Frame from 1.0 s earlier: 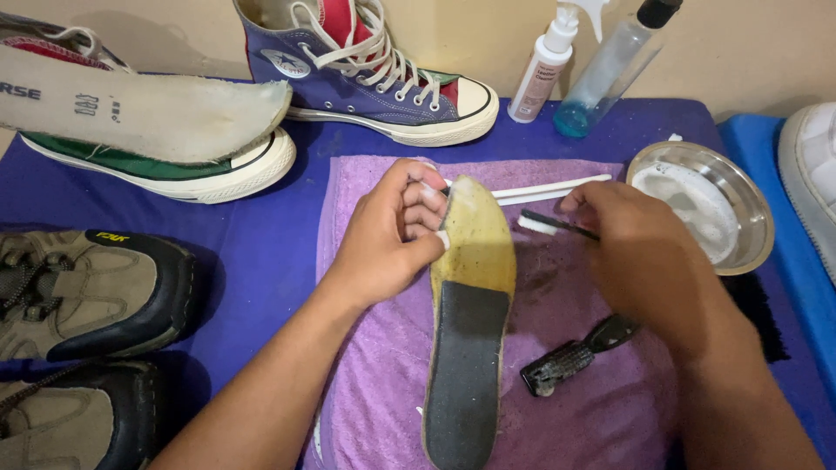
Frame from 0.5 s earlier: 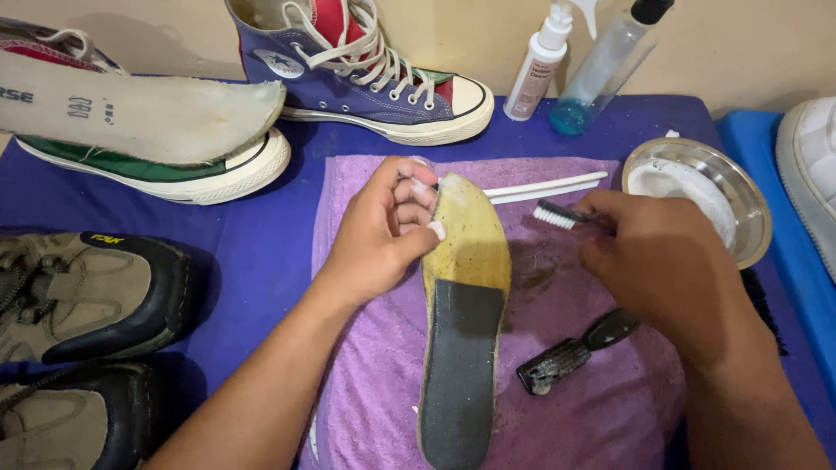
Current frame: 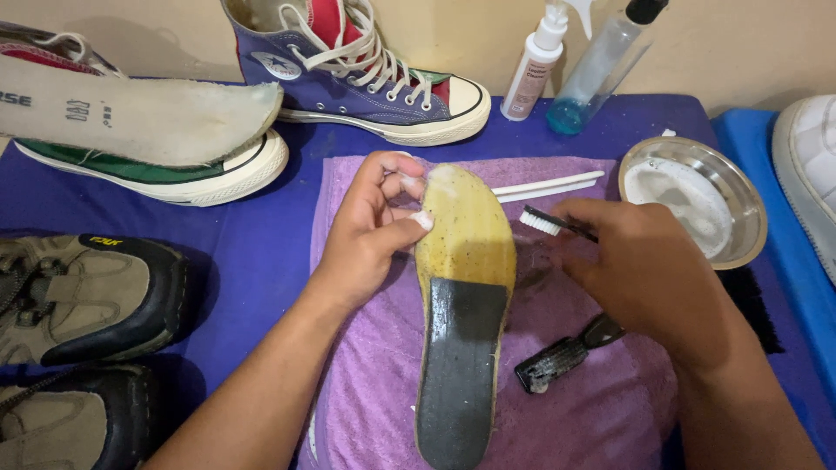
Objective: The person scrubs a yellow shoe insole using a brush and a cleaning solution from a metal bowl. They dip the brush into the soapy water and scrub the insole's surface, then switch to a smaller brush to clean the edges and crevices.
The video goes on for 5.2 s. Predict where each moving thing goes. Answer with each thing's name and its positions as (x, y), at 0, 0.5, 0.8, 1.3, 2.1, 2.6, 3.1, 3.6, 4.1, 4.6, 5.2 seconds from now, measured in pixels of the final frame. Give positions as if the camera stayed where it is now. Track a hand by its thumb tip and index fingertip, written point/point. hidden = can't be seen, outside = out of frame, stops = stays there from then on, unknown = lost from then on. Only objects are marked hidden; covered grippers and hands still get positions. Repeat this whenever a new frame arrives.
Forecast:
black toothbrush with white bristles: (584, 234) (538, 236) (538, 236) (521, 268) (516, 267) (577, 242) (583, 230) (514, 265) (522, 270) (532, 260) (527, 276)
left hand: (430, 225)/(417, 179) (444, 231)/(423, 183) (452, 252)/(444, 196) (454, 253)/(446, 195) (458, 257)/(445, 209) (459, 256)/(447, 209) (460, 251)/(448, 210) (455, 247)/(444, 212) (453, 249)/(443, 212) (453, 250)/(444, 207) (451, 245)/(443, 205)
right hand: (563, 249)/(548, 217) (467, 256)/(471, 215) (470, 250)/(487, 199) (473, 250)/(467, 242) (472, 254)/(461, 252) (560, 216)/(564, 235) (570, 234)/(559, 208) (472, 249)/(466, 248) (474, 262)/(466, 246) (536, 268)/(505, 245) (498, 280)/(471, 260)

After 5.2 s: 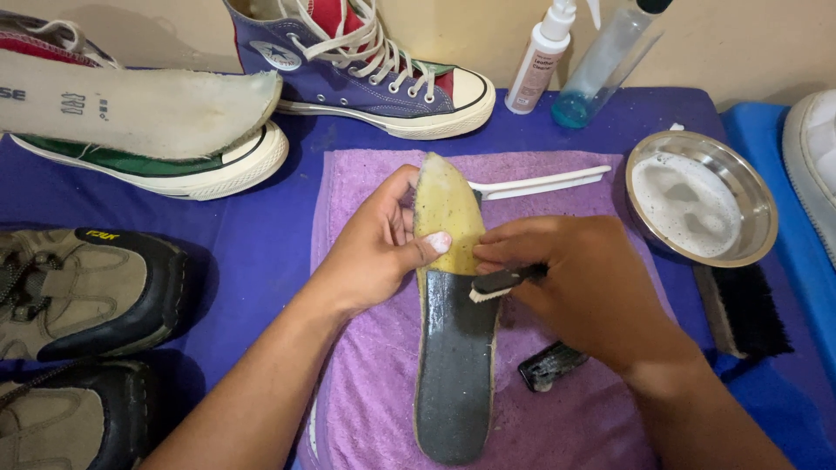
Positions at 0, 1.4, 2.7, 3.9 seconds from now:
right hand: (502, 277)/(475, 256) (490, 264)/(474, 256) (482, 253)/(481, 260) (485, 250)/(480, 253)

